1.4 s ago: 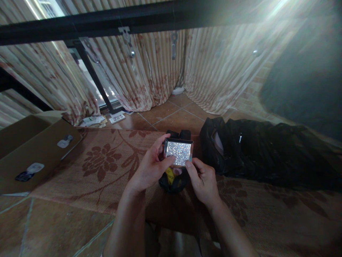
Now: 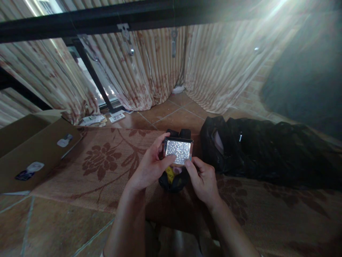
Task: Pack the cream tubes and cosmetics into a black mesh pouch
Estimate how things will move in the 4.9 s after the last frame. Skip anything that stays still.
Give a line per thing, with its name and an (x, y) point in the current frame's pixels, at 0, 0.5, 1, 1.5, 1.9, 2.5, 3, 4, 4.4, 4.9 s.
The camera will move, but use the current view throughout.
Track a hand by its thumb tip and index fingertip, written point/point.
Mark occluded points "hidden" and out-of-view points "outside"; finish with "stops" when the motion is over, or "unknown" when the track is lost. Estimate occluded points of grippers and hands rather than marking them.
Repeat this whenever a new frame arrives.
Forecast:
left hand: (177, 157)/(173, 135) (177, 157)/(172, 135) (177, 157)/(172, 135) (177, 157)/(172, 136) (177, 157)/(172, 135) (177, 157)/(172, 136) (177, 157)/(172, 136) (177, 158)/(173, 135) (179, 163)/(175, 135) (180, 166)/(177, 136)

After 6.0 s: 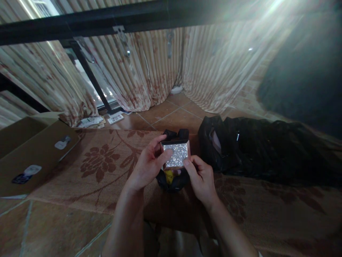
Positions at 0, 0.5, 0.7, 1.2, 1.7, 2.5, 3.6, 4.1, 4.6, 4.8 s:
left hand: (173, 152)/(168, 138) (178, 163)/(179, 155) (178, 161)/(179, 154) (178, 160)/(178, 154) stops

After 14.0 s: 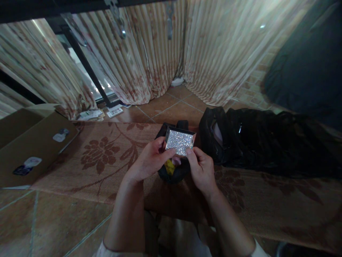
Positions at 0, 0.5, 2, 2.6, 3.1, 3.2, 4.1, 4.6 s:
glittery rectangular compact case: (179, 142) (179, 142) (172, 151) (173, 151) (174, 150) (174, 151) (174, 150) (164, 146)
black mesh pouch: (174, 166) (174, 166) (174, 166) (174, 166) (174, 166) (174, 166) (174, 166) (174, 156)
left hand: (179, 151)/(178, 147) (179, 153)/(178, 147) (168, 144)/(166, 131) (171, 144)/(174, 137) (175, 152)/(174, 136) (176, 152)/(174, 136) (176, 151)/(176, 138) (167, 143)/(165, 137)

